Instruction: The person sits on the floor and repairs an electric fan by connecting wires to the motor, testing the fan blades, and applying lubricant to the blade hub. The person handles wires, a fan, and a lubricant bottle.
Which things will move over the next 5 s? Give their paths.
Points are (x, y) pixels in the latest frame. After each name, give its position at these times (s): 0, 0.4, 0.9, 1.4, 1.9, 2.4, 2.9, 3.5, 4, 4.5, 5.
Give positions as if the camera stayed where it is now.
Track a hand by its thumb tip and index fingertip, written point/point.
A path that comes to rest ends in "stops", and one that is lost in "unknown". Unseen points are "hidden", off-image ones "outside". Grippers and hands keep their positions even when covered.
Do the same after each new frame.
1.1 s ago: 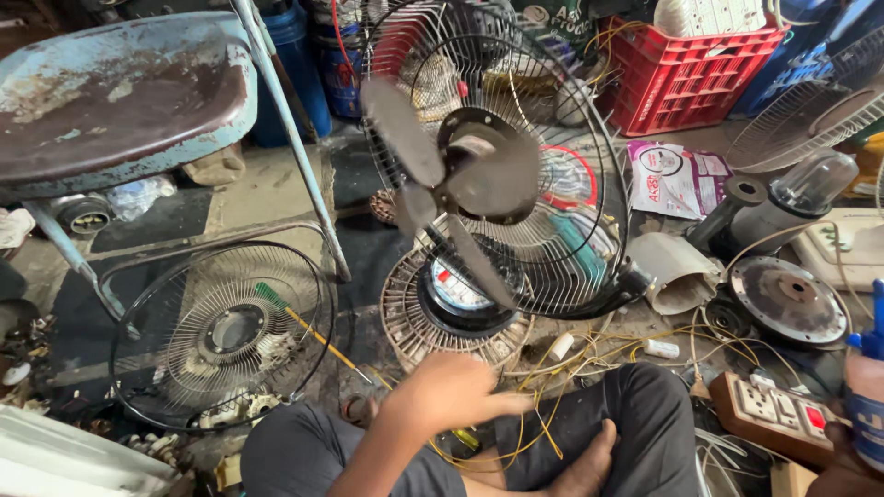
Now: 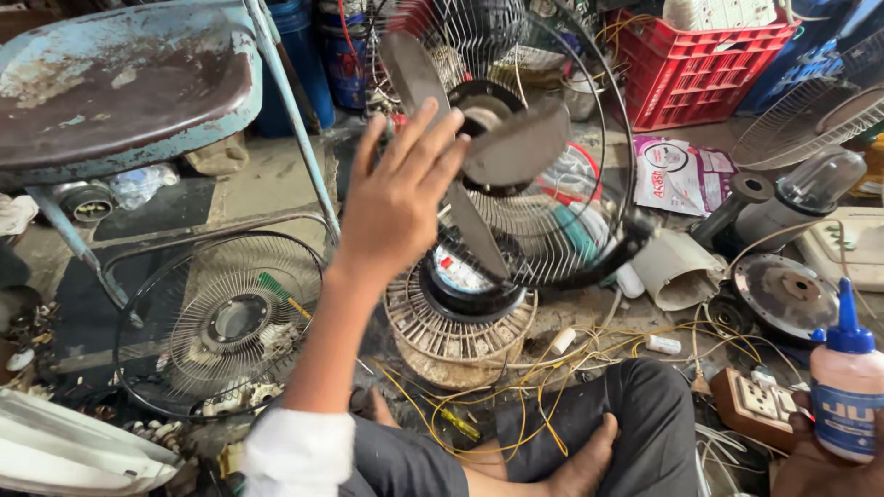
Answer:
black electric fan with wire guard: (486, 159) (485, 163) (480, 155) (488, 167) (488, 167) (488, 167) (488, 167) (427, 195) (480, 202) (432, 208) (438, 212)
lubricant bottle with blue nozzle: (845, 387) (814, 370) (803, 363) (781, 379) (728, 369) (649, 313) (620, 300) (607, 301) (625, 310) (634, 312) (644, 314)
left hand: (420, 177)/(451, 136) (394, 188)/(425, 147) (406, 278)/(431, 260) (417, 371)/(426, 363) (399, 351)/(411, 352) (473, 211)/(451, 196) (508, 302)/(506, 296) (400, 375)/(405, 373) (450, 391)/(429, 371) (441, 399)/(416, 361) (417, 379)/(416, 349)
right hand: outside/(853, 387) (845, 396)/(827, 368) (833, 391)/(813, 357) (790, 404)/(789, 376) (710, 385)/(728, 360) (628, 332)/(648, 313) (597, 312)/(618, 301) (589, 315)/(608, 303) (608, 312)/(631, 298) (586, 266)/(602, 263) (540, 261)/(560, 250)

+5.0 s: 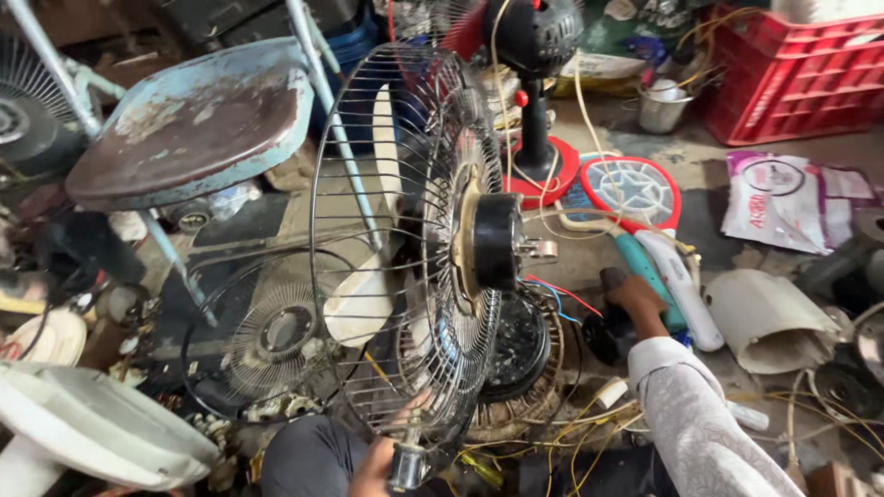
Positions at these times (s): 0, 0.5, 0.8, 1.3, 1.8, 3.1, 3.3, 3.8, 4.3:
short dark metal pipe: (613, 287) (654, 315) (543, 331) (650, 415) (653, 411) (659, 316) (612, 285) stops
left hand: (433, 420)/(437, 387) (337, 390)/(321, 334) (251, 363)/(273, 242) (368, 438)/(369, 455) (267, 315)/(341, 342) (260, 442)/(312, 454) (271, 434)/(307, 443) (372, 450)/(364, 446) outside
right hand: (593, 298)/(622, 286) (624, 335)/(650, 312) (538, 370)/(566, 342) (614, 429)/(630, 403) (617, 425)/(631, 408) (638, 313)/(668, 293) (600, 283)/(601, 259) (647, 337)/(654, 316) (593, 394)/(633, 377)

